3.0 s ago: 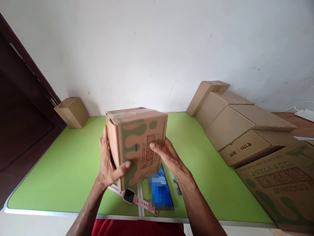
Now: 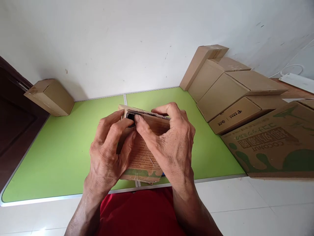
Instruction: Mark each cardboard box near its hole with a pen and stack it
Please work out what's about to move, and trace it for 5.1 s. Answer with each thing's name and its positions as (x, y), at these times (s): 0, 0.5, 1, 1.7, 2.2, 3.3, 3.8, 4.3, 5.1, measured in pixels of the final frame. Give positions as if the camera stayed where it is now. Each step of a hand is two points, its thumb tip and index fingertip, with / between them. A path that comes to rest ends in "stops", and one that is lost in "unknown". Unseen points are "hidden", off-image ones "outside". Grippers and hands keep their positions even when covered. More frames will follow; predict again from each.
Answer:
cardboard box with green print and a corner hole: (142, 148) (140, 129) (124, 120) (131, 130) (137, 141) (145, 142) (129, 131) (127, 130) (124, 129)
translucent pen with black cap: (171, 158) (171, 158) (171, 158) (248, 103) (182, 132) (208, 126) (213, 124) (171, 148) (169, 146)
smartphone: (155, 165) (155, 165) (155, 165) (155, 165) (155, 165) (155, 165) (155, 165) (155, 165) (162, 160)
left hand: (131, 133)/(138, 125) (134, 110)/(130, 102) (117, 111)/(111, 99) (120, 117)/(116, 97) (130, 131)/(122, 100) (141, 134)/(129, 103) (128, 129)/(118, 104) unknown
right hand: (137, 116)/(153, 119) (157, 101)/(162, 103) (178, 145)/(163, 144) (218, 100)/(212, 100) (135, 122)/(131, 120) (158, 113)/(153, 115) (192, 115)/(185, 109) (176, 146)/(163, 140) (152, 170)/(163, 159)

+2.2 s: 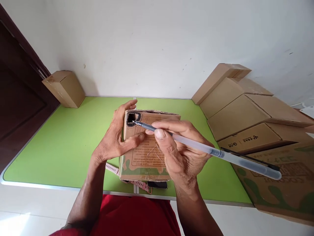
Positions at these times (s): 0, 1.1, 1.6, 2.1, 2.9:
cardboard box with green print and a corner hole: (147, 147) (156, 149) (142, 135) (140, 134) (136, 133)
translucent pen with black cap: (206, 149) (239, 150) (231, 145) (174, 160) (173, 157)
smartphone: (158, 184) (158, 184) (158, 184) (158, 184) (172, 172)
left hand: (141, 135)/(139, 103) (153, 141)/(146, 108) (142, 134)/(134, 106) unknown
right hand: (155, 129)/(152, 127) (180, 124)/(174, 126) (207, 132)/(200, 124) (180, 159)/(167, 149) (152, 178)/(164, 169)

